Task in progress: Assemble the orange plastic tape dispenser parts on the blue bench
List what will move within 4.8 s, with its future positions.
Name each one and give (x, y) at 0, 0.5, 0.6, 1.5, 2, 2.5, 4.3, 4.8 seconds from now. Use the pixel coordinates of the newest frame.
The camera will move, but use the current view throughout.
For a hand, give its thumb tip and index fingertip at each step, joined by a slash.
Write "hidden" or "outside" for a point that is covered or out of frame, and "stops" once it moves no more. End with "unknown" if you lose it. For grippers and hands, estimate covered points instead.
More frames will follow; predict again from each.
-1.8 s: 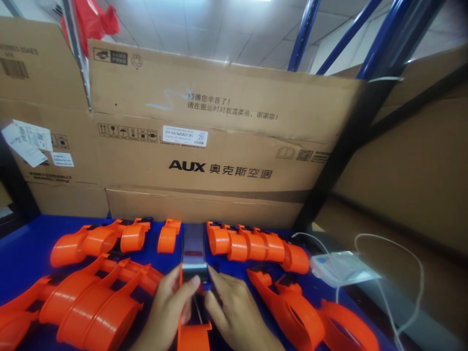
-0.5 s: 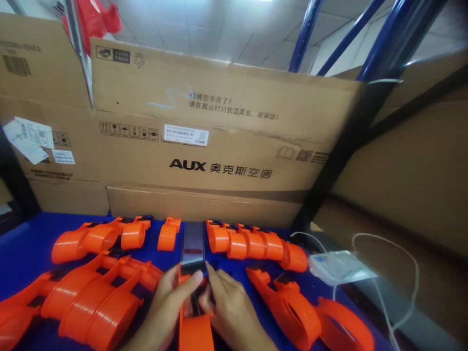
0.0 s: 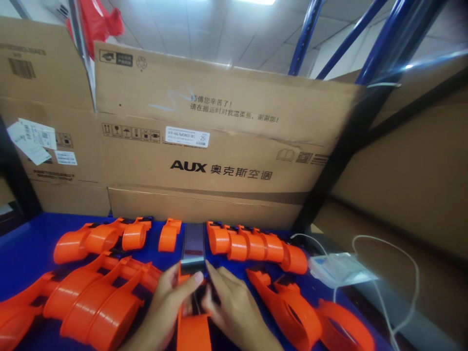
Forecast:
orange tape dispenser body: (193, 320) (190, 321) (192, 322) (183, 314) (188, 319) (190, 323) (215, 323) (216, 334)
small blue plastic clip: hidden (206, 283) (207, 285) (230, 258) (222, 261) (213, 265) hidden hidden
black plastic blade guard: (193, 267) (195, 271) (195, 272) (187, 260) (195, 271) (196, 273) (209, 274) (198, 293)
serrated metal blade: hidden hidden hidden hidden hidden hidden (222, 307) (223, 331)
left hand: (202, 273)/(199, 269) (197, 270)/(198, 281) (198, 271)/(199, 281) (188, 256)/(191, 278) (196, 267)/(195, 281) (198, 272)/(198, 282) (222, 315)/(226, 314) (227, 334)/(228, 350)
right hand: (211, 285)/(202, 260) (210, 287)/(204, 268) (211, 286)/(204, 269) (230, 259)/(229, 270) (228, 266)/(227, 278) (219, 267)/(213, 261) (209, 275)/(205, 265) (194, 291)/(189, 286)

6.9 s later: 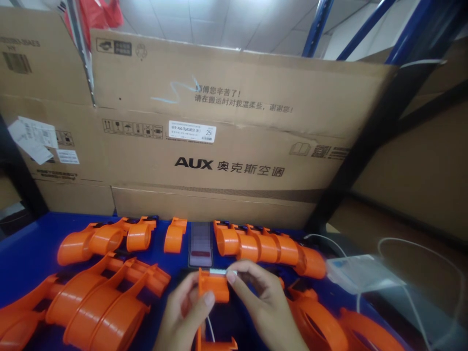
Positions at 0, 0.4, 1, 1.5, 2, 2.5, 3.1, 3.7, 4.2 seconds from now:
orange tape dispenser body: (211, 314) (202, 315) (188, 312) (174, 310) (162, 274) (152, 244) (160, 239) (154, 244) (154, 244)
serrated metal blade: (222, 272) (226, 269) (206, 275) (206, 286) stops
left hand: (214, 288)/(216, 274) (203, 277)/(207, 273) unknown
right hand: (229, 271)/(227, 277) (233, 268)/(234, 272) (217, 277)/(211, 277) (215, 328)/(208, 271) outside/(213, 274) (216, 320)/(212, 266) (222, 299)/(211, 274) (229, 289)/(219, 270) (233, 278)/(223, 266)

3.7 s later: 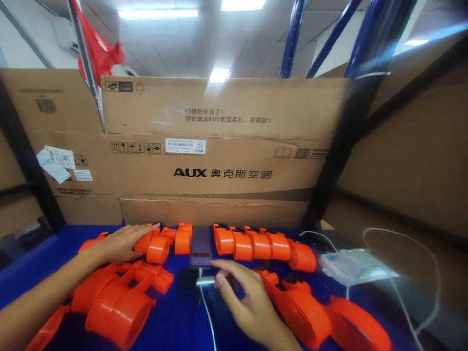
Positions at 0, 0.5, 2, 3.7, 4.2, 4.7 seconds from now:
orange tape dispenser body: (145, 240) (143, 239) (214, 306) hidden hidden (184, 303)
small blue plastic clip: hidden hidden (223, 255) hidden hidden (205, 248)
black plastic blade guard: hidden hidden (213, 246) hidden hidden (193, 243)
left hand: (139, 250)/(158, 224) (141, 248)/(158, 221) (206, 254)/(201, 236) unknown
right hand: (219, 276)/(211, 261) (223, 268)/(215, 259) (213, 261)/(210, 251) (207, 283)/(201, 274) (188, 303)/(183, 288) (213, 269)/(210, 255)

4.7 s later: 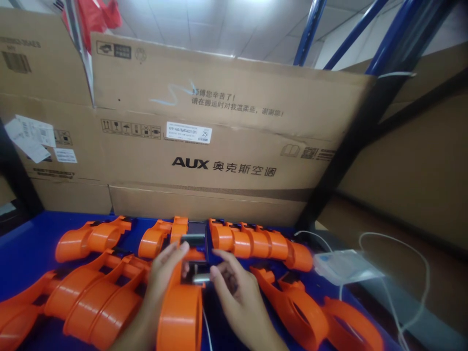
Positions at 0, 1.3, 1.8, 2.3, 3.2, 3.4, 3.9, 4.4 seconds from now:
orange tape dispenser body: (180, 304) (195, 315) (201, 316) (202, 319) (200, 322) (192, 321) (188, 316) (190, 317)
small blue plastic clip: (205, 246) (210, 265) hidden hidden (218, 278) (229, 272) (230, 263) (227, 266)
black plastic blade guard: (193, 240) (197, 257) (199, 257) (200, 260) (203, 263) (201, 263) (192, 252) (194, 254)
left hand: (188, 241)/(190, 250) (203, 256)/(201, 265) (210, 261)/(208, 257) (212, 263)/(211, 260) (209, 261)/(211, 269) (204, 257)/(209, 264) (196, 248)/(198, 262) (199, 250)/(199, 261)
right hand: (213, 268)/(210, 253) (213, 278)/(209, 245) (218, 275)/(209, 250) (220, 279)/(211, 253) (220, 277)/(213, 259) (228, 270)/(219, 261) (227, 261)/(225, 267) (225, 261)/(222, 261)

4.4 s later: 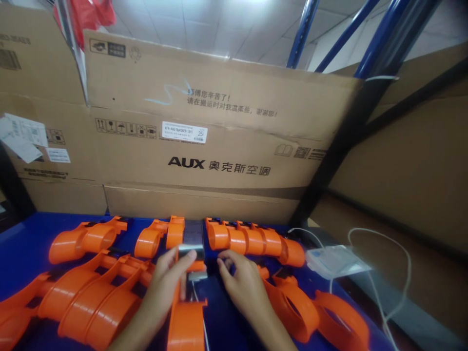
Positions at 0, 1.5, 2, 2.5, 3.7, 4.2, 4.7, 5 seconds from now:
orange tape dispenser body: (186, 314) hidden (151, 291) hidden (125, 227) (137, 228) (140, 233) (142, 237)
black plastic blade guard: (191, 253) (207, 258) (195, 273) hidden hidden hidden hidden hidden
serrated metal blade: hidden hidden (168, 226) hidden (141, 206) (148, 208) (152, 201) (154, 196)
right hand: (221, 258)/(218, 259) (214, 262)/(213, 254) (198, 279)/(195, 273) (207, 286)/(200, 260) (215, 279)/(208, 252) (218, 272)/(209, 259) (220, 269)/(210, 260) (213, 267)/(205, 254)

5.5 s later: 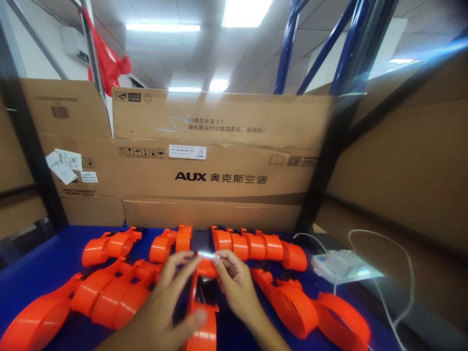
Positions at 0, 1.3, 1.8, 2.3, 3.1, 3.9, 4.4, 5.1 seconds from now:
orange tape dispenser body: (201, 314) (152, 263) (144, 229) (148, 242) (147, 243) (147, 243) (147, 243) (152, 243)
orange tape dispenser with black guard: (121, 243) (121, 243) (121, 243) (121, 243) (121, 244) (158, 243) (217, 298) (222, 290)
serrated metal blade: (208, 255) (209, 274) hidden hidden hidden hidden hidden hidden
left hand: (198, 304)/(201, 260) (157, 227)/(157, 214) (149, 207)/(147, 199) (159, 222)/(157, 220) (114, 252)/(136, 233) (150, 259)/(178, 235) (213, 336)/(231, 278) (149, 253)/(162, 226)
right hand: (215, 256)/(212, 261) (214, 269)/(209, 267) (214, 263)/(212, 270) (215, 262)/(212, 269) (216, 261)/(214, 268) (212, 266)/(206, 264) (225, 252)/(223, 237) (229, 254)/(225, 241)

